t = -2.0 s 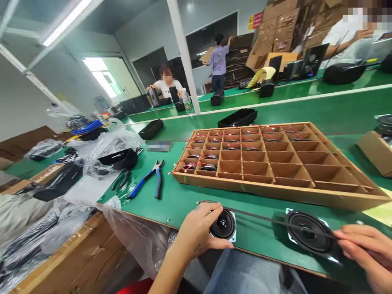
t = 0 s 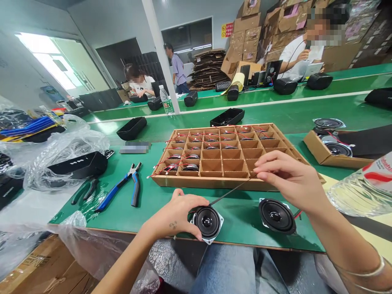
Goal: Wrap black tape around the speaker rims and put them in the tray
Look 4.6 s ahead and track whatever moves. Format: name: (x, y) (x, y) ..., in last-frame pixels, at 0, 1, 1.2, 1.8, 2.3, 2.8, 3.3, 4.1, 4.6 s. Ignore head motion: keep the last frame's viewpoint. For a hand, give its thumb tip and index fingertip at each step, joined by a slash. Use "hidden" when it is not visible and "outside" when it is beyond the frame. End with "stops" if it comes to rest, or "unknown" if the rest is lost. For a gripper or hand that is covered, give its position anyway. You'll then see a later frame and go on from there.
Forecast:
black tape strip: (230, 193) (244, 212) (247, 222) (247, 245) (239, 243) (231, 205) (232, 208) (234, 219) (235, 228)
left hand: (209, 241)/(211, 207) (210, 241)/(212, 209) (210, 243)/(214, 207) (208, 245)/(218, 209) (219, 241)/(221, 207) (204, 237)/(212, 202) (205, 243)/(211, 208) (204, 242)/(216, 208) (206, 249)/(218, 211)
right hand: (258, 173)/(256, 175) (287, 224)/(283, 223) (289, 242)/(286, 242) (278, 279)/(277, 283) (259, 269)/(258, 275) (257, 206)/(254, 208) (254, 211)/(256, 218) (255, 226)/(255, 234) (251, 235)/(251, 244)

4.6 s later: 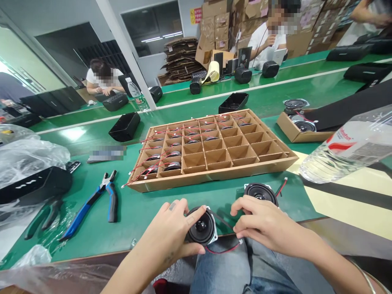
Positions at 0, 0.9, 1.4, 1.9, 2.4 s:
black tape strip: (224, 222) (215, 206) (211, 199) (216, 206) (214, 210)
left hand: (198, 251)/(206, 208) (214, 253)/(194, 197) unknown
right hand: (239, 226)/(240, 234) (216, 201)/(215, 203) (214, 202)/(215, 198) (216, 207)/(217, 207) (220, 206)/(219, 211)

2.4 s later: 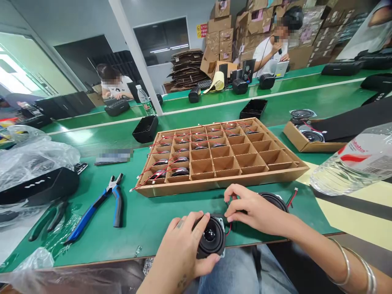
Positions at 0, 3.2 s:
round black speaker with red wire: (273, 205) (261, 200)
right hand: (230, 215)/(229, 220) (262, 227)/(256, 187)

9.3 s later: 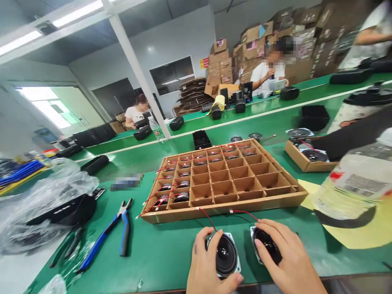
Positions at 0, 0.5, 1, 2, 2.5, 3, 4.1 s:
round black speaker with red wire: (224, 254) (222, 253) (225, 242) (225, 242) (225, 242) hidden hidden
clear water bottle with red label: (355, 185) (355, 185) (362, 174) outside outside outside hidden
yellow backing sheet with black tape: (349, 217) outside outside stops
left hand: (232, 275)/(219, 234) (222, 260)/(221, 234) outside/(365, 290) (377, 270)/(350, 230) outside/(381, 271) outside/(376, 241) (360, 245)/(349, 236)
right hand: (262, 240)/(258, 229) (339, 234)/(327, 227) (332, 203)/(369, 182) (384, 248)/(352, 217) (359, 237)/(341, 211) outside unknown

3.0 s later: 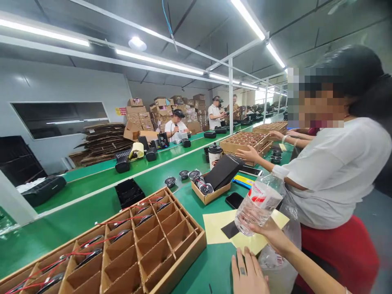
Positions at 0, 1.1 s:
left hand: (269, 272)/(252, 250) (245, 268)/(239, 262)

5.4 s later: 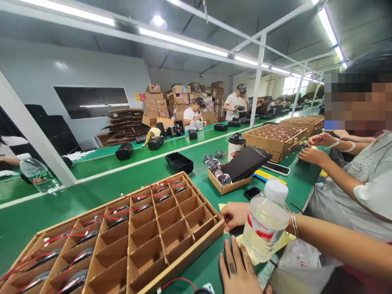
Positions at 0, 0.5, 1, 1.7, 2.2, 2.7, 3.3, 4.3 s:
yellow backing sheet with black tape: (254, 229) (256, 237) (255, 234) (256, 235) (257, 234) (257, 235) (257, 235) (251, 226)
left hand: (269, 272)/(242, 244) (274, 282)/(244, 245) stops
right hand: (226, 233)/(227, 227) (231, 232)/(232, 226) (226, 230)/(229, 226) (230, 226)/(231, 225) (230, 226)/(231, 225) (229, 228)/(231, 226) (231, 224)/(231, 227) unknown

